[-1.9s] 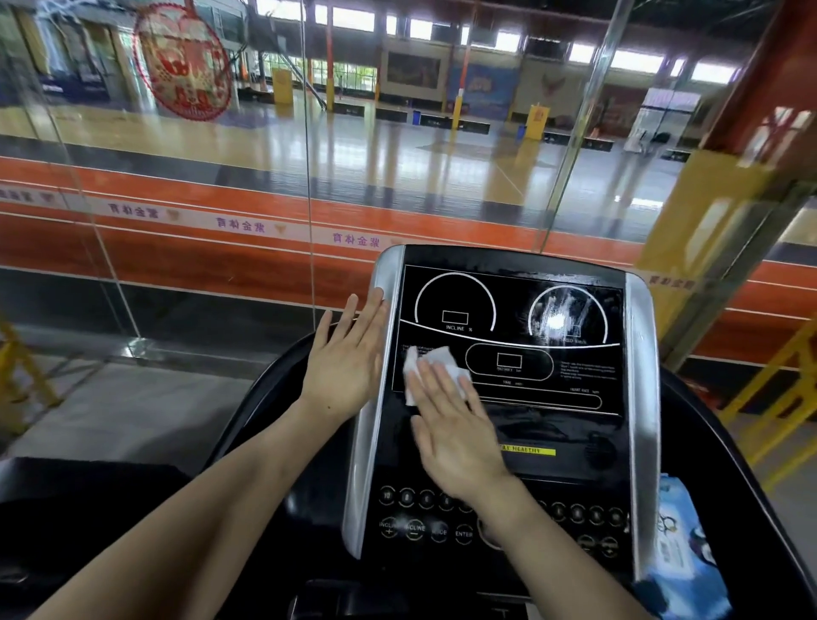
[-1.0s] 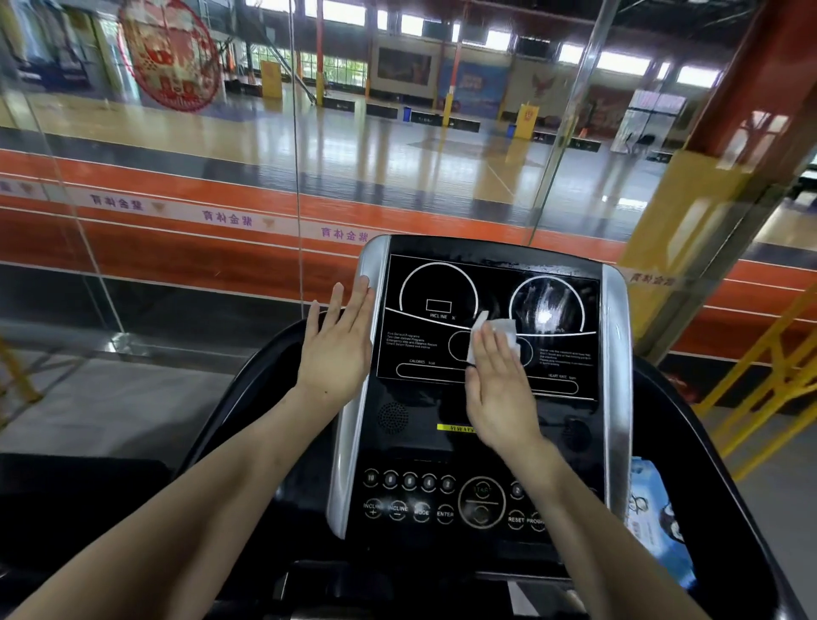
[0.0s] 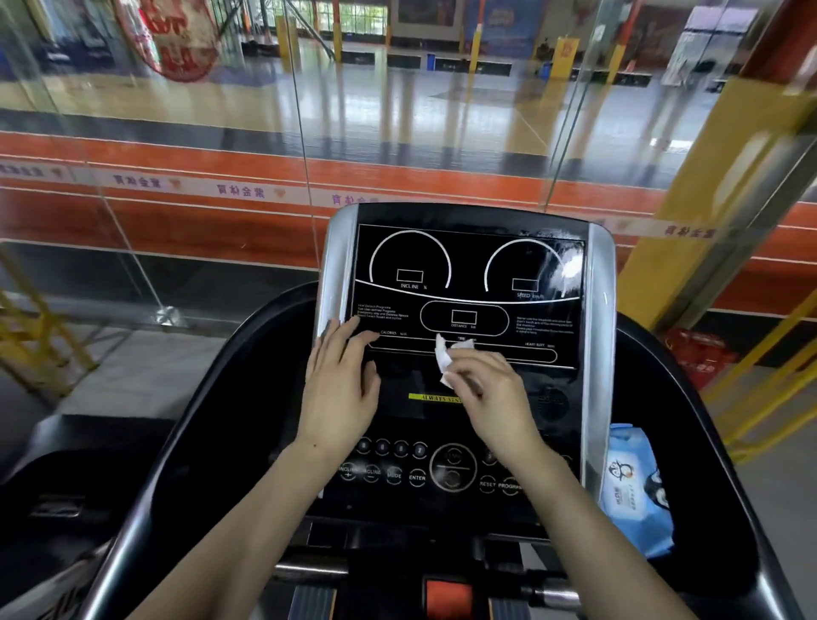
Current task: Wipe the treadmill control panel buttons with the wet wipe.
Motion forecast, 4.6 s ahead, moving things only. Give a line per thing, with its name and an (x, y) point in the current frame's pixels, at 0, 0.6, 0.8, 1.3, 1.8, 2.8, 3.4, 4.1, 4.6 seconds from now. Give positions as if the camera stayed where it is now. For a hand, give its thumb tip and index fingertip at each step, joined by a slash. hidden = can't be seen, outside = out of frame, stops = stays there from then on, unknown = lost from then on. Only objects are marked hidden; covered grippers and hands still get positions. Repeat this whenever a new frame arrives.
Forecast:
white wet wipe: (452, 359) (498, 443) (481, 435) (499, 428) (507, 450) (474, 437) (485, 448) (483, 461) (521, 482)
left hand: (368, 365)/(372, 335) (472, 419)/(459, 389) (455, 410)/(444, 387) (470, 415)/(467, 388) (484, 441)/(492, 435) (426, 418)/(438, 431) (462, 422)/(463, 404) (484, 433)/(482, 431) (500, 460)/(509, 459)
right hand: (451, 377)/(445, 371) (525, 429)/(517, 422) (528, 432)/(505, 423) (529, 444)/(527, 441) (527, 428)/(524, 424) (505, 420)/(509, 429) (494, 397)/(518, 376) (481, 457)/(481, 439) (523, 471)/(527, 473)

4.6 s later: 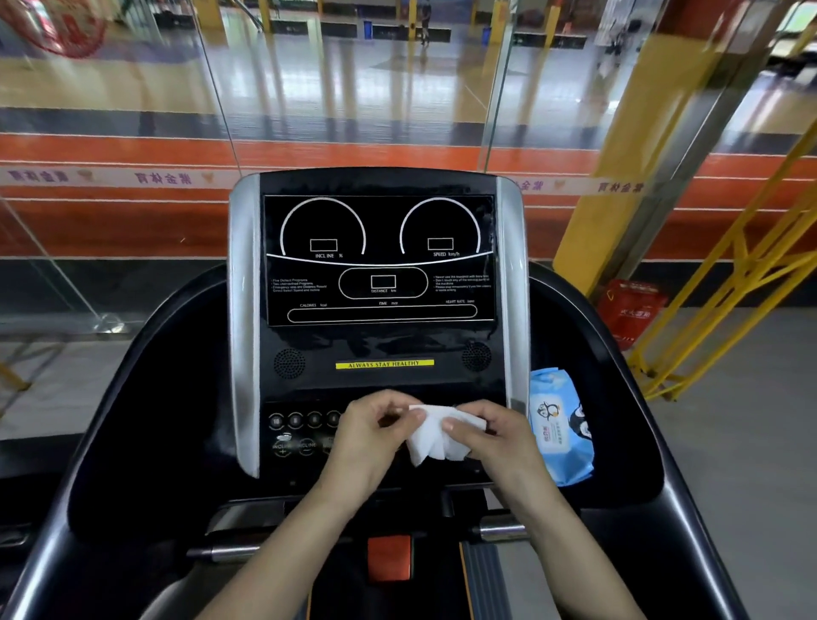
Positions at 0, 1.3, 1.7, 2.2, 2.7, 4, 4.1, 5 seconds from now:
white wet wipe: (440, 431) (490, 463) (490, 459) (491, 409) (492, 418) (489, 402) (466, 401) (438, 403)
left hand: (420, 413)/(427, 411) (443, 486)/(474, 450) (435, 472)/(463, 443) (405, 434)/(411, 378) (405, 435)/(412, 377) (402, 431)/(414, 377) (399, 431)/(414, 378) (357, 435)/(380, 379)
right hand: (442, 421)/(447, 422) (503, 458)/(494, 443) (499, 447)/(499, 446) (495, 434)/(486, 403) (468, 446)/(492, 406) (465, 441)/(484, 401) (446, 443)/(463, 401) (415, 445)/(434, 401)

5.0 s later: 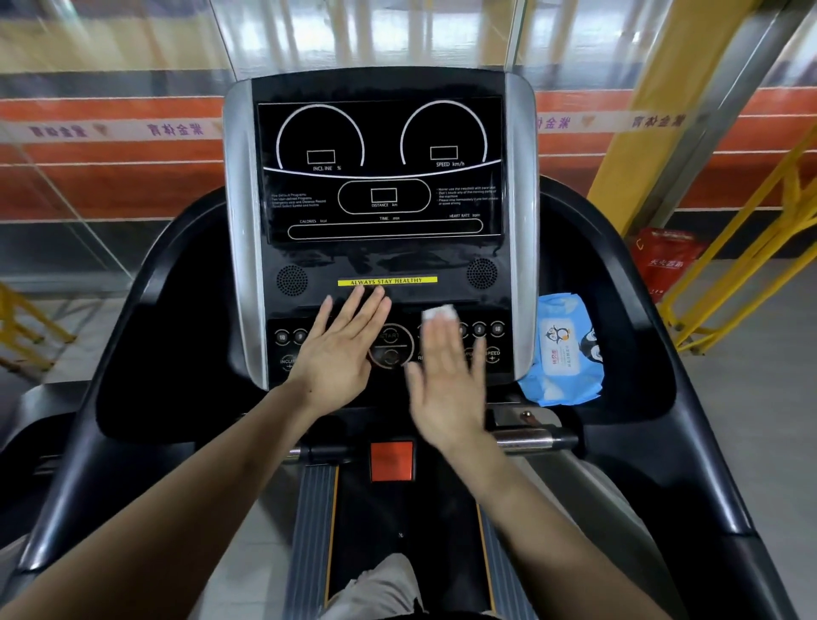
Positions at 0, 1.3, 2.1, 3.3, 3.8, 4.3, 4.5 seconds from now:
white wet wipe: (440, 320) (468, 350) (499, 343) (358, 320) (327, 322) (329, 336) (418, 341)
left hand: (360, 350)/(381, 294) (361, 353)/(380, 297) (357, 354)/(380, 296) (296, 356)/(304, 301) (270, 368)/(282, 308) stops
right hand: (417, 359)/(437, 318) (449, 393)/(463, 349) (482, 385)/(502, 345) (336, 366)/(354, 319) (308, 368)/(321, 320) (310, 384)/(325, 338) (390, 374)/(420, 339)

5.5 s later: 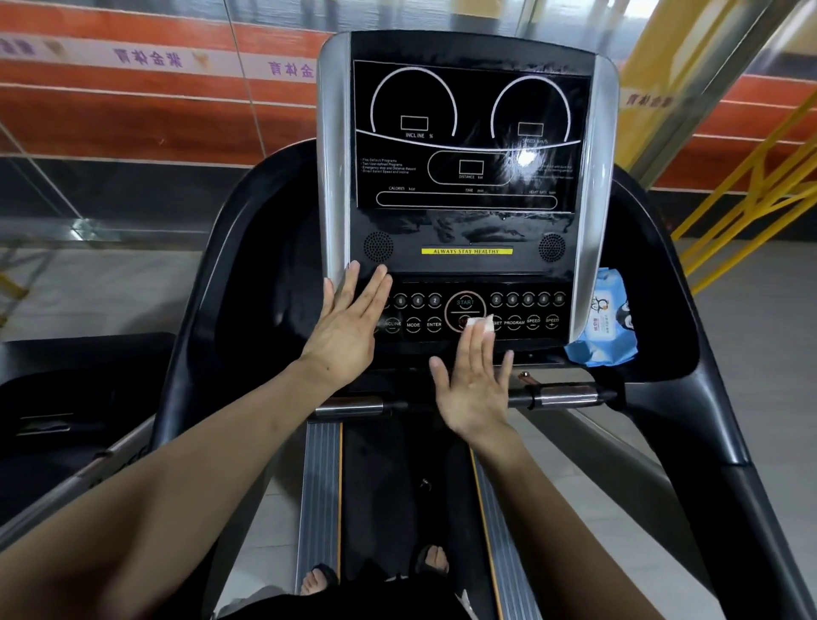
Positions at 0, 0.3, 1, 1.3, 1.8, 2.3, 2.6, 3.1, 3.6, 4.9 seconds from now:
white wet wipe: (480, 326) (446, 319) (377, 293) (410, 293) (426, 299) (410, 313) (385, 324) (394, 330) (375, 306) (367, 337)
left hand: (360, 328)/(383, 271) (352, 324)/(370, 267) (317, 333)/(334, 277) (310, 334)/(326, 278) (304, 337)/(326, 281) (306, 339)/(328, 282) (308, 338)/(327, 281) (307, 337)/(327, 281) (308, 338)/(327, 282) (319, 343)/(329, 283)
right hand: (439, 358)/(473, 324) (420, 360)/(444, 319) (359, 337)/(376, 293) (396, 336)/(412, 294) (413, 344)/(429, 302) (388, 357)/(408, 314) (381, 376)/(384, 329) (391, 384)/(394, 335) (373, 358)/(374, 309) (397, 380)/(370, 340)

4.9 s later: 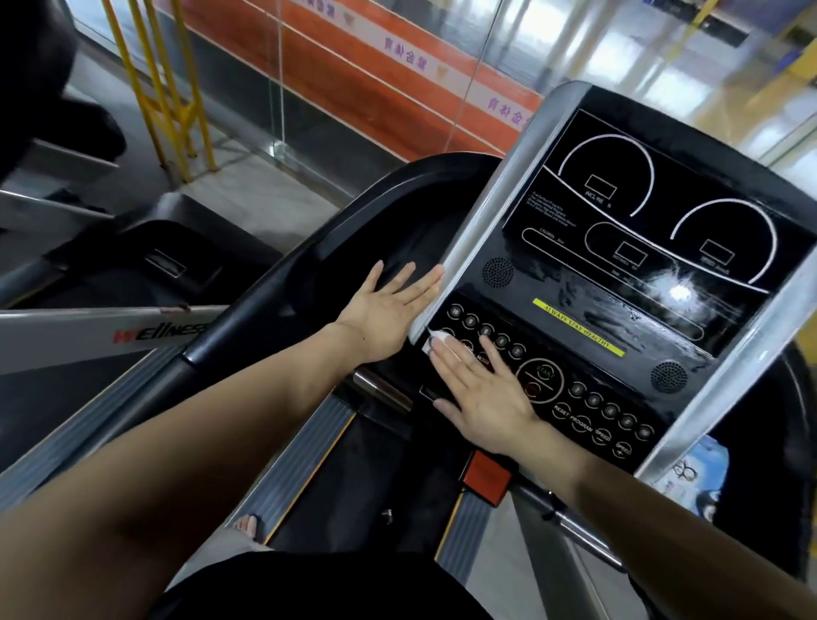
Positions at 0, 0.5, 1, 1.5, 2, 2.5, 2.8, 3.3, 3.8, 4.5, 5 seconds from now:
white wet wipe: (437, 343) (442, 361) (454, 350) (488, 331) (488, 349) (510, 332) (503, 347) (528, 340) (536, 351) (545, 376) (571, 371)
left hand: (396, 320)/(437, 276) (418, 321)/(436, 279) (421, 324)/(436, 282) (425, 325)/(445, 283) (438, 330)/(462, 293) (442, 338)/(465, 298) (449, 338)/(480, 294) (459, 336)/(493, 292) (468, 352)/(503, 308) (496, 364)/(527, 318) (509, 375)/(548, 332)
right hand: (438, 397)/(437, 347) (445, 410)/(442, 364) (460, 399)/(458, 349) (487, 382)/(492, 332) (485, 399)/(490, 352) (497, 391)/(510, 339) (502, 403)/(507, 349) (523, 390)/(530, 341) (525, 404)/(536, 355) (546, 428)/(548, 378) (563, 423)/(573, 375)

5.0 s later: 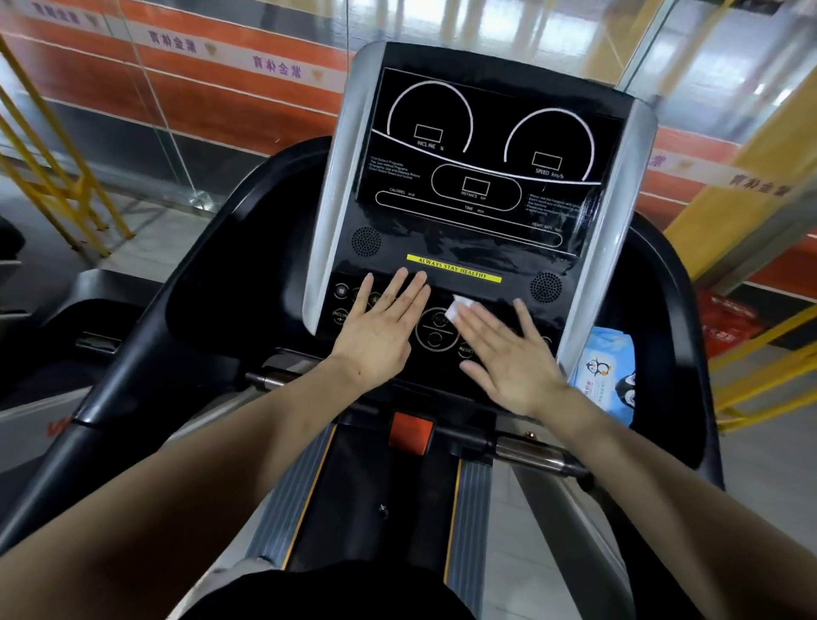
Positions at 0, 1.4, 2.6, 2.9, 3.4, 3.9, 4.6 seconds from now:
white wet wipe: (460, 311) (490, 330) (515, 341) (511, 373) (526, 370) (532, 364) (491, 369)
left hand: (402, 333)/(422, 281) (441, 342)/(460, 286) (486, 342)/(494, 294) (486, 343)/(493, 294) (486, 339)/(492, 295) (476, 347)/(484, 312) (426, 353)/(434, 324)
right hand: (466, 360)/(462, 313) (498, 386)/(493, 336) (531, 385)/(518, 342) (528, 421)/(512, 377) (562, 412)/(529, 374) (570, 414)/(533, 366) (507, 396)/(497, 385)

